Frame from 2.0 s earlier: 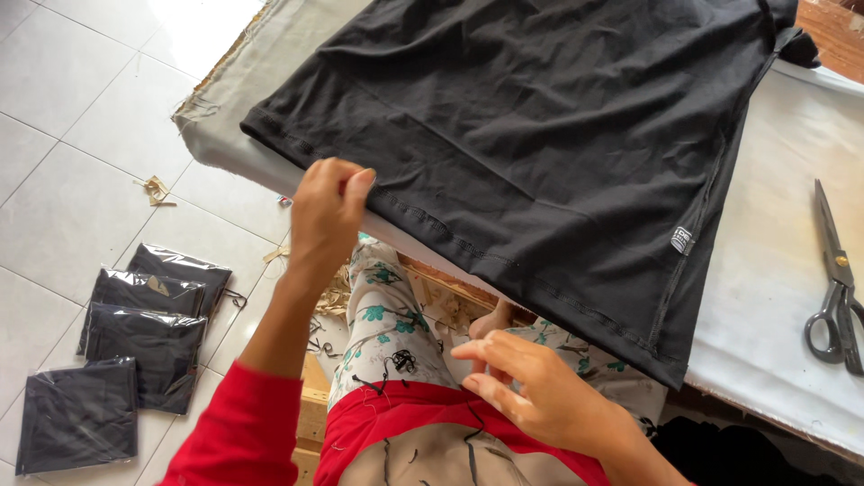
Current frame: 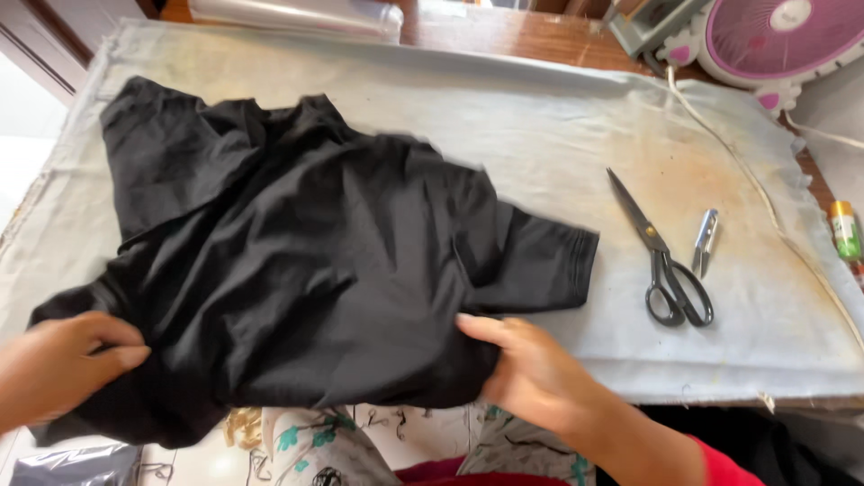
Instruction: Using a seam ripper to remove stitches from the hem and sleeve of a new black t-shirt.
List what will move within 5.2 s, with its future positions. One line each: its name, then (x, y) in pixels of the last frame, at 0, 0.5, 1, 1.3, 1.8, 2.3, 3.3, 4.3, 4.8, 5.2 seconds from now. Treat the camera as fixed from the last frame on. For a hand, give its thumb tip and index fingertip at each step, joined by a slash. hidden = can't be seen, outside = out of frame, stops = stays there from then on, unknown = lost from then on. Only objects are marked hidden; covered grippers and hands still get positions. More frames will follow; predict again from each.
black t-shirt: (317, 263) (318, 231) (319, 183) (340, 202) (342, 163) (338, 172) (300, 219) (434, 96) (375, 219) (378, 221)

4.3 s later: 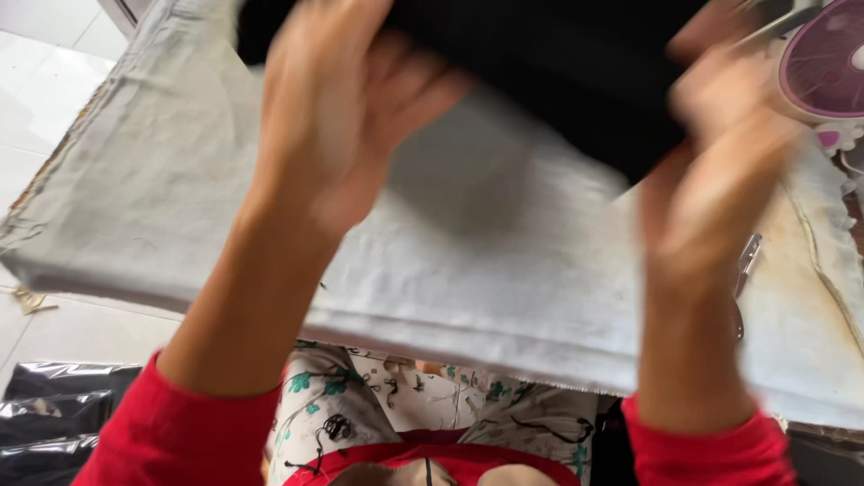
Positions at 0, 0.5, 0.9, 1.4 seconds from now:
black t-shirt: (540, 61) (438, 178) (440, 181) (443, 222)
left hand: outside/(346, 45) (302, 277)/(314, 269) (287, 271)/(282, 279) (389, 374)/(407, 362)
right hand: (698, 82)/(701, 63) (483, 322)/(480, 293) (455, 397)/(445, 351) (690, 323)/(711, 299)

